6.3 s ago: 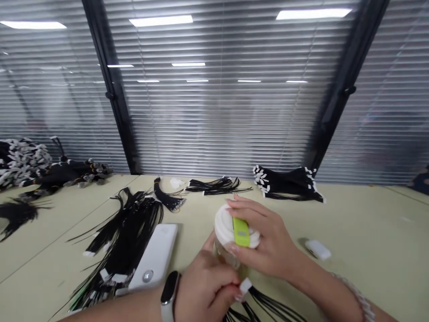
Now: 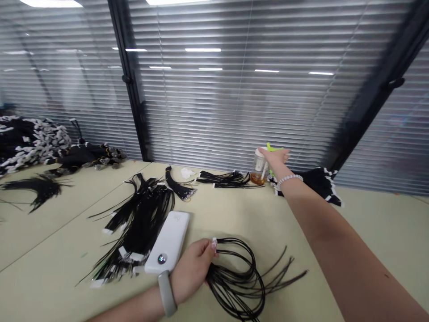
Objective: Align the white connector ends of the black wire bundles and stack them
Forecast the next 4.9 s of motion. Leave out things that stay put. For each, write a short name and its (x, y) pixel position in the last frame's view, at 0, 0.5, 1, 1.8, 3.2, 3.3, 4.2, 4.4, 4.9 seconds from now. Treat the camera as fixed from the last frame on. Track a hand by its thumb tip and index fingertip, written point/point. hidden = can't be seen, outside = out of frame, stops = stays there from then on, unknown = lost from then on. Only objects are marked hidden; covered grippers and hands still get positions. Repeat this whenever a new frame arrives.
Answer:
looped black wire bundle with white connectors: (236, 277) (239, 263) (250, 284) (253, 291) (258, 318) (257, 318) outside outside outside
left hand: (218, 240)/(217, 258) (218, 231)/(217, 243) (225, 249)/(221, 264) (225, 251)/(221, 264) (227, 263)/(223, 277) (228, 264)/(222, 279) (237, 267)/(230, 285) (239, 271)/(233, 290) (239, 273)/(233, 291)
right hand: (261, 145)/(281, 140) (261, 271)/(263, 279) (233, 295)/(233, 303) (261, 282)/(286, 302) (238, 306)/outside (238, 309)/outside (255, 275)/(258, 287) (254, 277)/(256, 292) (256, 277)/(252, 286)

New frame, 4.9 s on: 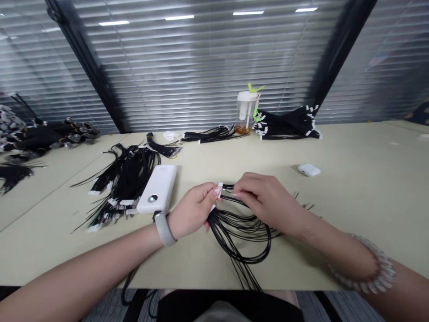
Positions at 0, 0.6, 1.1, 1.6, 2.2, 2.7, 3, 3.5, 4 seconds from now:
looped black wire bundle with white connectors: (241, 227) (240, 228) (236, 211) (239, 206) (238, 209) (236, 208) (236, 207) (237, 216) (239, 228)
left hand: (224, 189)/(221, 204) (224, 186)/(217, 204) (215, 176)/(211, 193) (211, 176)/(213, 186) (215, 177)/(211, 194) (211, 174)/(209, 191) (212, 173)/(210, 193) (214, 176)/(212, 197) (218, 182)/(219, 204)
right hand: (240, 191)/(237, 199) (234, 191)/(233, 198) (240, 198)/(263, 199) (233, 207)/(233, 223) (232, 212)/(233, 221) (251, 192)/(252, 197) (303, 149)/(302, 125) (264, 172)/(256, 156) (243, 193)/(241, 200)

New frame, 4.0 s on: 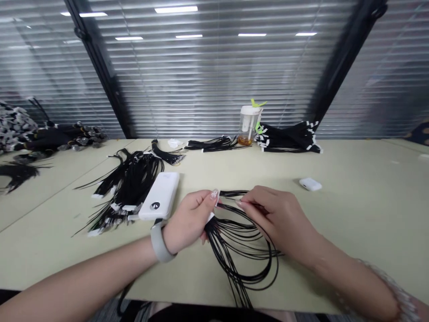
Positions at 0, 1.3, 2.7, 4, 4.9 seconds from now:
looped black wire bundle with white connectors: (240, 240) (243, 250) (243, 233) (240, 240) (237, 242)
left hand: (221, 191)/(221, 213) (228, 202)/(220, 225) (222, 193)/(220, 209) (222, 193)/(218, 215) (219, 201)/(219, 213)
right hand: (245, 203)/(243, 211) (241, 209)/(239, 217) (236, 238)/(239, 247) (240, 204)/(243, 216) (236, 209)/(239, 217)

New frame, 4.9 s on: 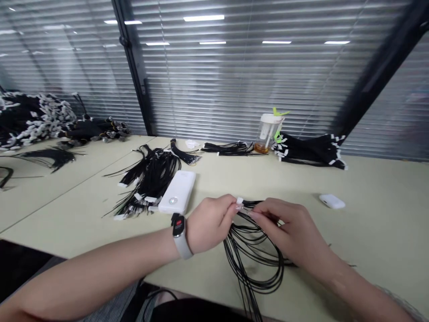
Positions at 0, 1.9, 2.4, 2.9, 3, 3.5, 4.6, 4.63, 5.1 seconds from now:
looped black wire bundle with white connectors: (252, 247) (256, 247) (253, 241) (250, 220) (251, 223) (250, 219) (251, 221) (251, 224) (249, 235)
left hand: (237, 204)/(235, 216) (238, 199)/(232, 218) (237, 197)/(232, 216) (226, 180)/(225, 197) (224, 180)/(224, 198) (222, 180)/(223, 194) (224, 182)/(223, 201) (224, 183)/(224, 202) (226, 186)/(224, 208)
right hand: (254, 214)/(255, 223) (275, 213)/(276, 185) unknown

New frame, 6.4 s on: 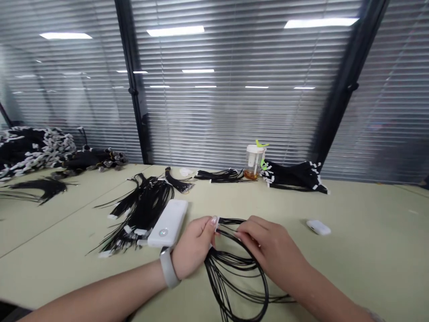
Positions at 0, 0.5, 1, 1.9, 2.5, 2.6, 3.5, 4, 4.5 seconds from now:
looped black wire bundle with white connectors: (237, 266) (240, 270) (237, 274) (236, 272) (236, 256) (236, 255) (238, 260) (238, 276) (240, 280)
left hand: (219, 216)/(217, 241) (222, 221)/(218, 246) (223, 223)/(217, 248) (222, 221)/(217, 241) (213, 213)/(213, 232) (213, 212)/(212, 234) (218, 217)/(218, 235) (222, 222)/(219, 246) (224, 229)/(221, 252)
right hand: (241, 232)/(240, 241) (238, 246)/(236, 242) (251, 250)/(239, 247) (237, 247)/(237, 247) (223, 258)/(237, 275) (223, 256)/(236, 273) (280, 195)/(280, 174) (237, 233)/(233, 228) (235, 235)/(247, 235)

